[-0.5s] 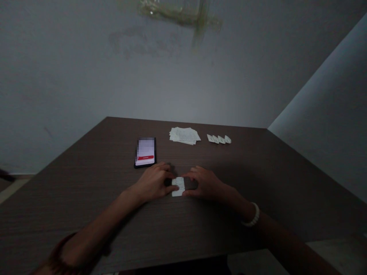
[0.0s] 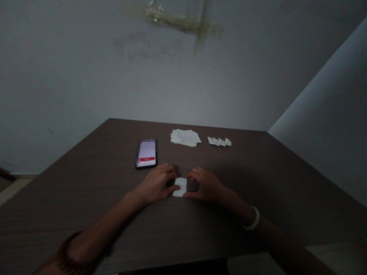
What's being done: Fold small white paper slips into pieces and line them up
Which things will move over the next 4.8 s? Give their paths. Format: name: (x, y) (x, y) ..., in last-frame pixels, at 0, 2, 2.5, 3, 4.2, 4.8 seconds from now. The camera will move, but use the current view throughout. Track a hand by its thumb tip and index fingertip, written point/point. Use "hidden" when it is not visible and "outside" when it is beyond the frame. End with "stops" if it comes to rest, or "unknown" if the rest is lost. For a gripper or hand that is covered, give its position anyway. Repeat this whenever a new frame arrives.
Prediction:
small white paper slip: (180, 187) (189, 182) (189, 182) (188, 181) (186, 189) (186, 189)
right hand: (184, 198)/(186, 181) (193, 188)/(189, 181) (193, 188)/(189, 180) (196, 180)/(194, 169) (195, 191)/(189, 186) (200, 191)/(194, 187)

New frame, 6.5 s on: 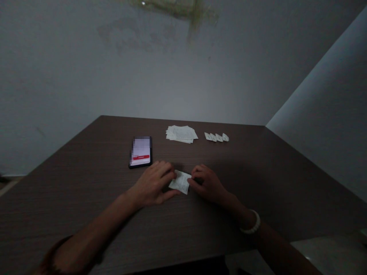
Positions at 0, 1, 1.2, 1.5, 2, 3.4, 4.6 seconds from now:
left hand: (180, 191)/(176, 179) (169, 184)/(177, 186) (169, 188)/(179, 186) (170, 192)/(176, 192) (175, 192)/(178, 193) (182, 180)/(181, 184) (182, 180)/(182, 181)
right hand: (189, 180)/(192, 184) (189, 190)/(183, 184) (189, 189)/(185, 184) (188, 191)/(185, 181) (188, 191)/(184, 176) (189, 190)/(187, 177) (188, 189)/(187, 177)

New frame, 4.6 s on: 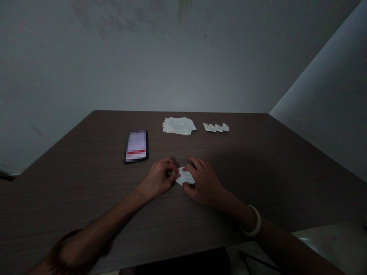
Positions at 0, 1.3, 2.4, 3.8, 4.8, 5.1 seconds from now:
small white paper slip: (184, 176) (183, 175) (183, 175) (177, 175) stops
left hand: (178, 174)/(179, 176) (175, 176)/(179, 179) (179, 180)/(179, 177) (167, 172)/(171, 173) stops
right hand: (186, 183)/(184, 171) (188, 192)/(183, 191) (188, 192)/(185, 192) (184, 192)/(176, 189) (180, 193)/(170, 182) (181, 190)/(174, 185)

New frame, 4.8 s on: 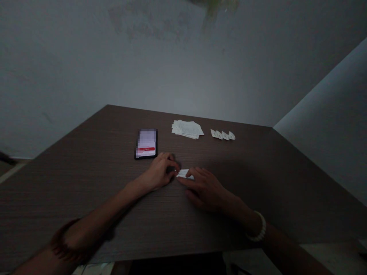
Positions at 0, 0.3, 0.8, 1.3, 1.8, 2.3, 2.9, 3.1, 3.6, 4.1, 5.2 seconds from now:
small white paper slip: (184, 174) (185, 174) (189, 177) (191, 175) (191, 176) (192, 177) (189, 177) stops
left hand: (175, 172)/(179, 173) (175, 172)/(179, 172) (175, 172)/(180, 172) (176, 181)/(182, 186) (186, 183)/(186, 180) (187, 182)/(189, 183) (185, 180)/(186, 182) (185, 181)/(187, 183) (180, 185)/(189, 192) (181, 186)/(188, 191) (181, 185)/(191, 181)
right hand: (188, 192)/(179, 181) (190, 190)/(182, 184) (207, 189)/(196, 178) (200, 184)/(195, 182) (201, 189)/(197, 186) (202, 184)/(195, 181) (197, 182)/(194, 183) (195, 182)/(193, 183) (197, 182)/(194, 184) (195, 181)/(193, 180) (195, 179)/(195, 178)

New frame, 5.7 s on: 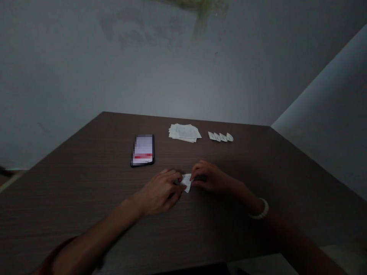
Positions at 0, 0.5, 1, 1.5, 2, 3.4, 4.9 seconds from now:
left hand: (179, 193)/(186, 192) (178, 196)/(183, 197) (179, 194)/(182, 197) (180, 195)/(182, 197) (181, 198)/(183, 197) (181, 202)/(186, 196) (183, 201)/(189, 199)
right hand: (193, 185)/(192, 183) (190, 182)/(192, 179) (192, 187)/(192, 182) (196, 189)/(195, 190) (191, 185)/(193, 181) stops

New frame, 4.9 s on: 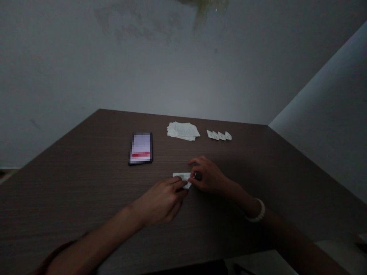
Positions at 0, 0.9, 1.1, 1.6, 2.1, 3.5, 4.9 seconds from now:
left hand: (181, 200)/(188, 198) (183, 202)/(187, 198) (183, 203)/(188, 199) (183, 202)/(187, 201) (183, 202)/(187, 198) (182, 191)/(184, 194) (180, 183)/(182, 175)
right hand: (190, 181)/(193, 179) (203, 190)/(190, 187) (203, 189)/(192, 185) (202, 190)/(189, 187) (203, 185)/(197, 179) (190, 181)/(190, 176) (189, 182)/(190, 175)

